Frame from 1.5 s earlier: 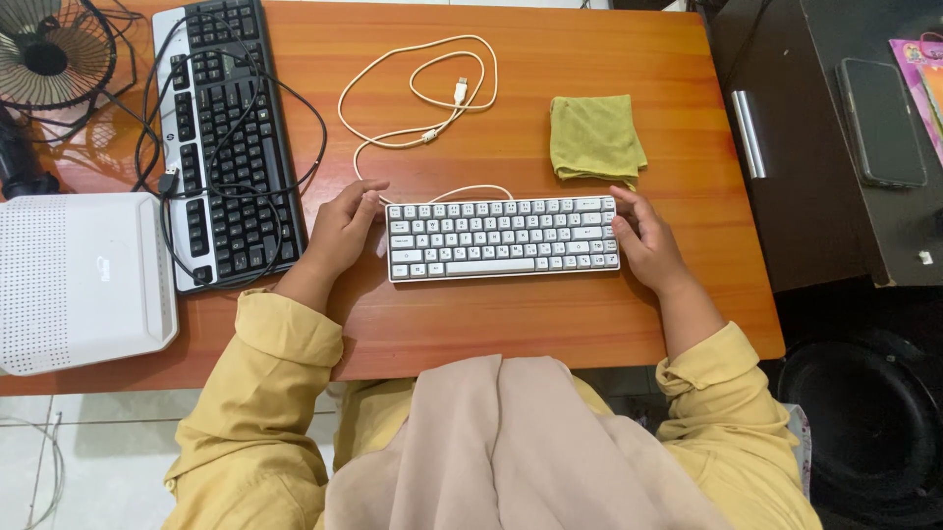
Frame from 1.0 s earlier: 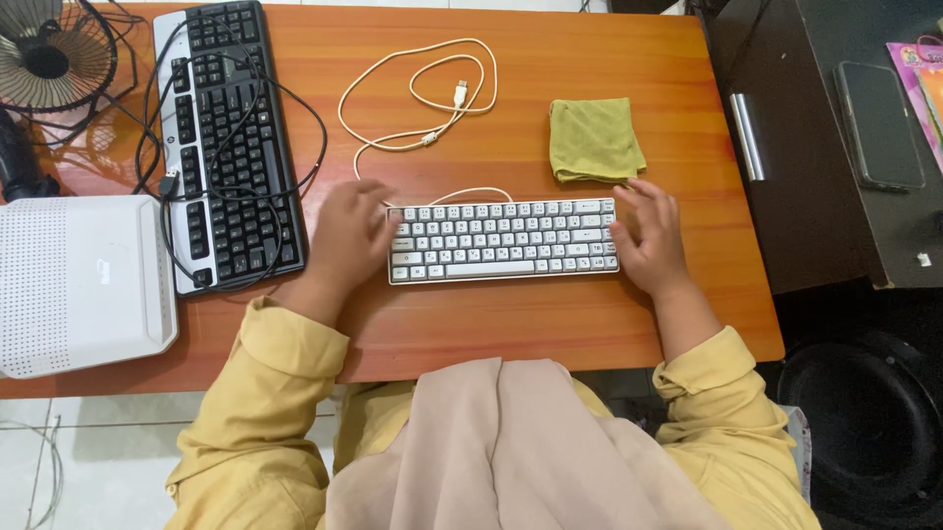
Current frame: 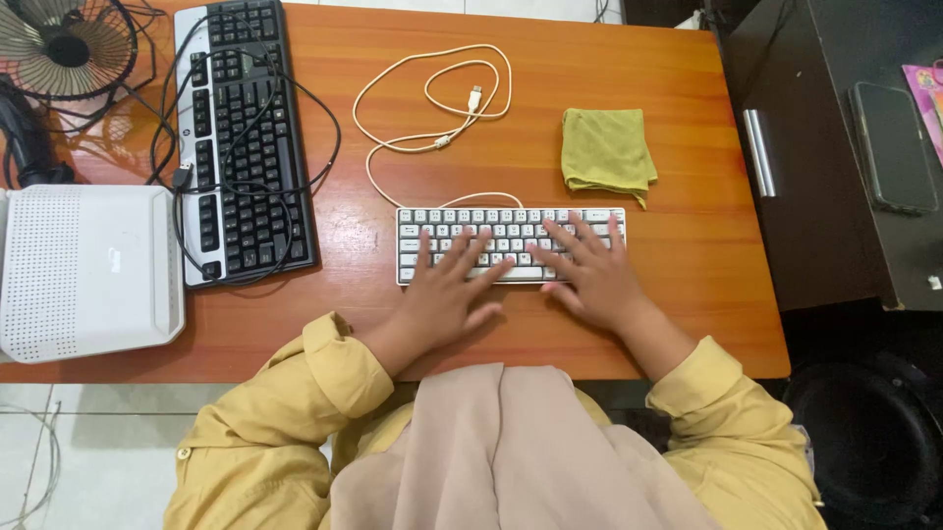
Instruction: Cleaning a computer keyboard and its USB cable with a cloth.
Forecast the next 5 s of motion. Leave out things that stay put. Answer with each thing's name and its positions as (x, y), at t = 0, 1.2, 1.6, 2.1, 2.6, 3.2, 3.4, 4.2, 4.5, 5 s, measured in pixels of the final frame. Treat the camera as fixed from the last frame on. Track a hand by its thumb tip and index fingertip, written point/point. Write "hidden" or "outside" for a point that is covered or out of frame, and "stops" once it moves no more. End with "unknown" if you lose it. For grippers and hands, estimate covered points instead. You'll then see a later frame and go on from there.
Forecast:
small white keyboard: (511, 244) (521, 232) (523, 185) (528, 183) (493, 184) (488, 190) (487, 193) (505, 193) stops
left hand: (499, 310)/(509, 257) (416, 290)/(417, 195) (418, 216)/(408, 158) (433, 214)/(434, 178) (403, 189)/(390, 171) (398, 180)/(390, 161) (396, 181)/(393, 165) (432, 256)/(404, 151) (431, 235)/(405, 157) (426, 213)/(405, 158)
right hand: (544, 290)/(533, 245) (609, 273)/(623, 188) (631, 203)/(630, 140) (657, 159)/(607, 148) (585, 209)/(580, 181) (582, 195)/(581, 198) (589, 189)/(587, 209) (612, 171)/(602, 198) stops

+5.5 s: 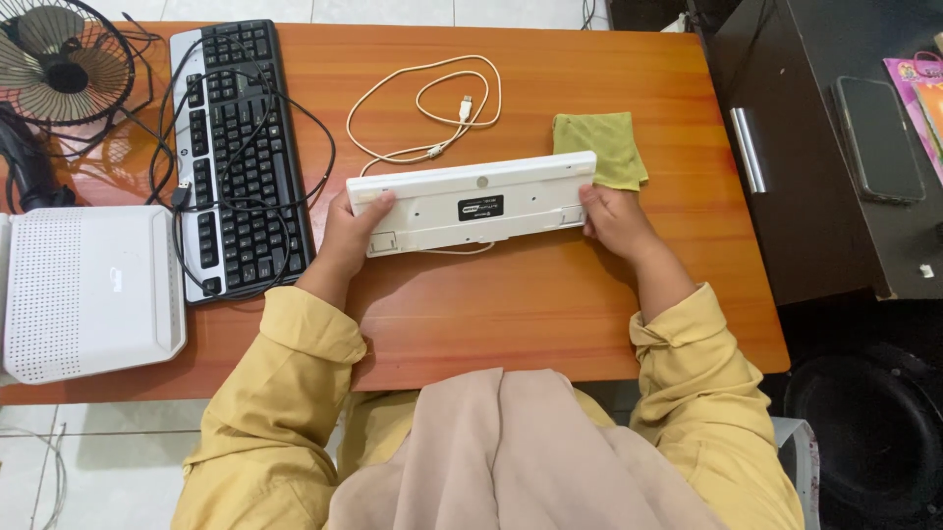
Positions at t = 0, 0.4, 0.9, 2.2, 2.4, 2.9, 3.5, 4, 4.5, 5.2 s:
small white keyboard: (474, 203) (473, 207) (477, 204) (499, 202) (500, 202) (504, 199) (504, 199) (518, 204) (529, 226) (545, 214)
green cloth: (600, 144) (600, 144) (655, 133) (573, 153) (593, 146) (465, 230) (545, 167) (633, 133) (628, 134) (487, 288)
left hand: (390, 198)/(390, 188) (391, 196)/(394, 180) (395, 198)/(396, 193) (439, 231)/(427, 196) (439, 231)/(427, 194) (429, 231)/(424, 194) (436, 234)/(433, 203) (454, 261)/(448, 203) (474, 288)/(480, 240) (492, 316)/(490, 245)
right hand: (583, 187)/(578, 214) (597, 166)/(608, 131) (639, 131)/(667, 125) (552, 174)/(582, 143) (578, 155)/(602, 135) (463, 260)/(454, 213) (540, 188)/(543, 151) (627, 129)/(624, 126) (608, 146)/(633, 118) (481, 316)/(462, 287)

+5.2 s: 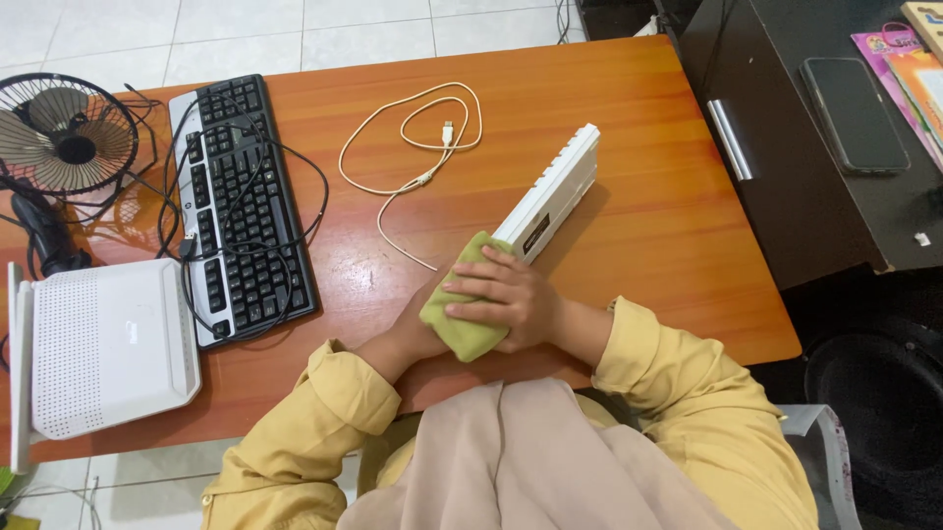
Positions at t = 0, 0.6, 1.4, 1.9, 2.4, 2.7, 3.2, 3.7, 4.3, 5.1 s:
small white keyboard: (528, 224) (530, 249) (525, 228) (496, 218) (514, 215) (555, 237) (551, 241) (560, 229) (575, 180) (587, 193)
green cloth: (469, 299) (598, 160) (507, 239) (584, 142) (614, 136) (621, 138) (612, 129) (649, 138) stops
left hand: (487, 328)/(478, 259) (473, 330)/(496, 282) (472, 301)/(469, 251) (452, 268)/(441, 224) (459, 288)/(458, 246) (495, 320)/(521, 292) (554, 351)/(568, 339) (579, 331)/(603, 314) (619, 271)/(632, 247) (447, 159)/(444, 151)
right hand: (475, 328)/(453, 301) (584, 176)/(601, 143) (504, 260)/(501, 223) (568, 158)/(590, 121) (615, 138)/(609, 127) (635, 130)/(616, 124) (600, 140)/(617, 122) (665, 114)/(665, 113) (666, 109)/(657, 106) (664, 109)/(657, 107)

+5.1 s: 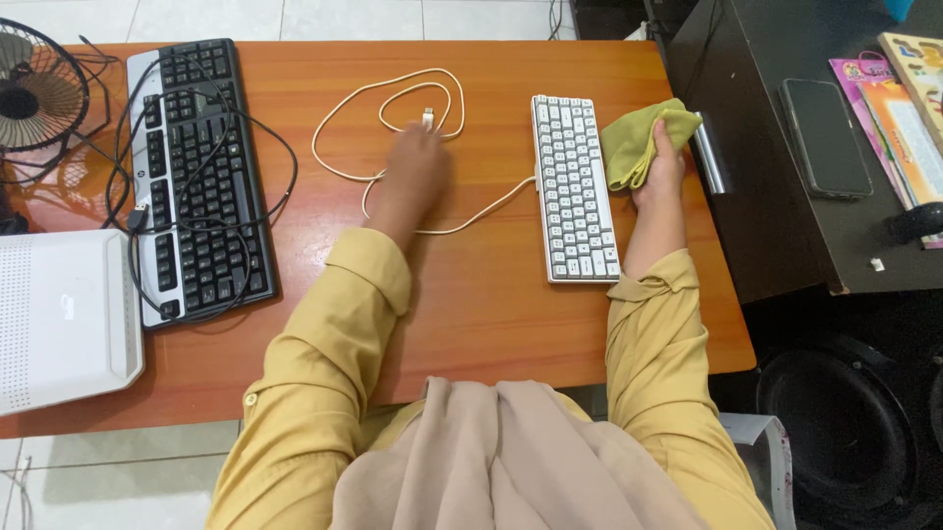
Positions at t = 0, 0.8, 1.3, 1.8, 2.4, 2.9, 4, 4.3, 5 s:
green cloth: (644, 141) (681, 94) (472, 163) (520, 167) (538, 178) (555, 180) (542, 175) (484, 203) (553, 191)
white USB cable: (398, 150) (444, 233) (390, 373) hidden hidden (331, 421) (310, 463) (330, 379) (306, 469)
left hand: (441, 152)/(439, 144) (421, 139)/(410, 144) (443, 180)/(440, 173) (500, 242)/(475, 246) (490, 267)/(462, 265) (501, 258)/(478, 247) (455, 279)/(459, 265) (418, 242)/(427, 185) (454, 258)/(444, 240)
right hand: (663, 120)/(655, 117) (720, 74)/(692, 51) (527, 130)/(479, 111) (522, 173)/(513, 142) (566, 163)/(555, 134) (605, 124)/(568, 140) (628, 135)/(559, 107) (502, 217)/(468, 146) (497, 223)/(533, 156)

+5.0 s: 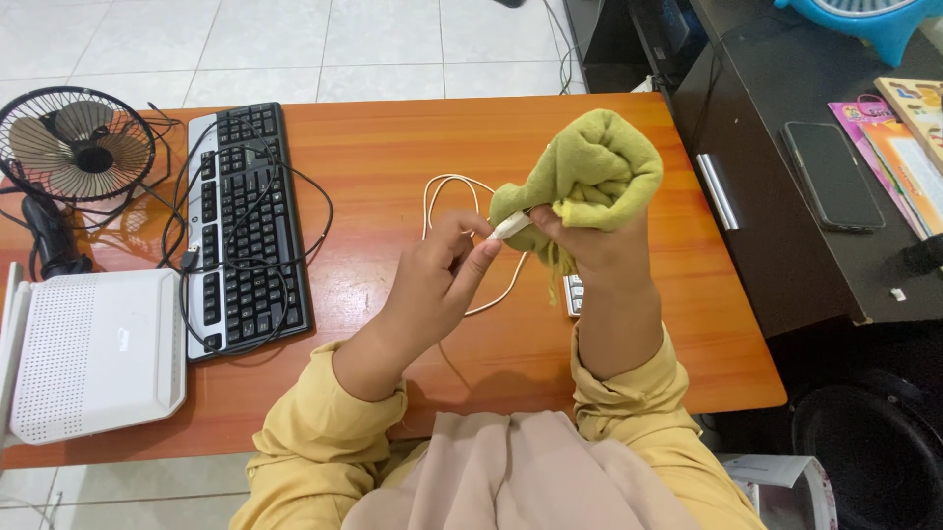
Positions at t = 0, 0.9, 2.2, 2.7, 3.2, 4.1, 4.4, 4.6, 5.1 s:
green cloth: (585, 180) (576, 183) (618, 212) (595, 246) (589, 210) (588, 214) (574, 214) (565, 209) (596, 202)
white USB cable: (479, 236) (475, 236) (473, 238) (455, 228) (470, 244) (476, 245) (476, 243) (460, 239) (459, 238)
left hand: (495, 246)/(485, 232) (501, 248)/(483, 240) (495, 254)/(486, 247) (503, 283)/(504, 286) (502, 274)/(515, 305) (489, 262)/(509, 290) (505, 268)/(493, 266) (512, 267)/(490, 268) (518, 274)/(490, 275)
right hand: (534, 211)/(567, 150) (525, 217)/(563, 140) (562, 215)/(588, 201) (627, 246)/(581, 221) (543, 247)/(564, 185) (538, 240)/(561, 196) (566, 261)/(560, 160) (544, 241)/(541, 172) (546, 249)/(576, 178)

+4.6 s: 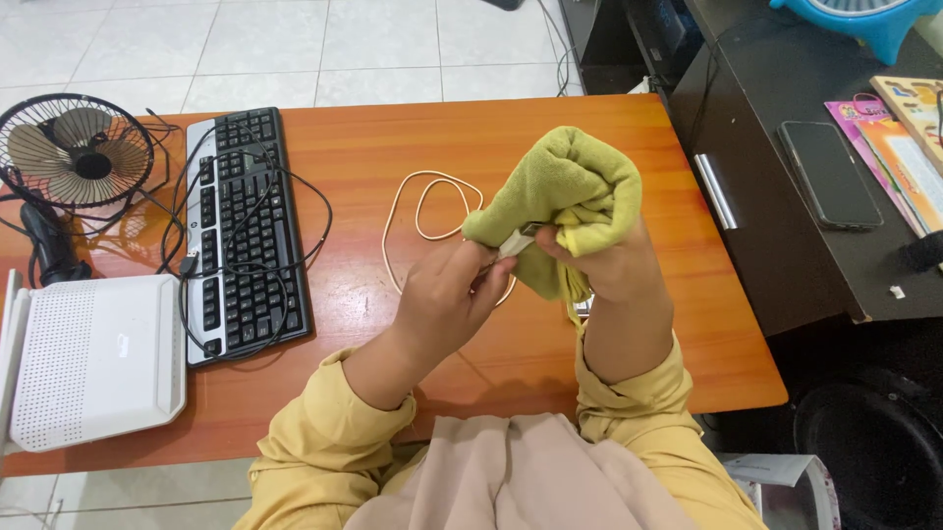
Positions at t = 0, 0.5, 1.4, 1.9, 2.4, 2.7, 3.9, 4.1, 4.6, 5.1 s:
green cloth: (560, 203) (591, 196) (595, 195) (619, 194) (565, 201) (583, 200) (652, 181) (601, 200) (578, 195) (602, 160)
white USB cable: (457, 236) (456, 234) (463, 235) (454, 221) (472, 241) (472, 244) (466, 235) (464, 234) (465, 222) (471, 211)
left hand: (509, 263)/(487, 264) (514, 270)/(487, 271) (504, 258)/(485, 252) (454, 227)/(449, 254) (485, 252)/(478, 295) (490, 254)/(478, 295) (494, 249)/(480, 250) (505, 256)/(491, 254) (476, 218)/(466, 222) (466, 214)/(478, 194)
right hand: (539, 235)/(536, 167) (541, 243)/(571, 172) (604, 207)/(586, 158) (622, 203)/(622, 148) (544, 228)/(560, 152) (546, 237)/(561, 176) (609, 180)/(650, 151) (558, 196)/(567, 203) (564, 205)/(565, 204) (610, 151)/(622, 105)

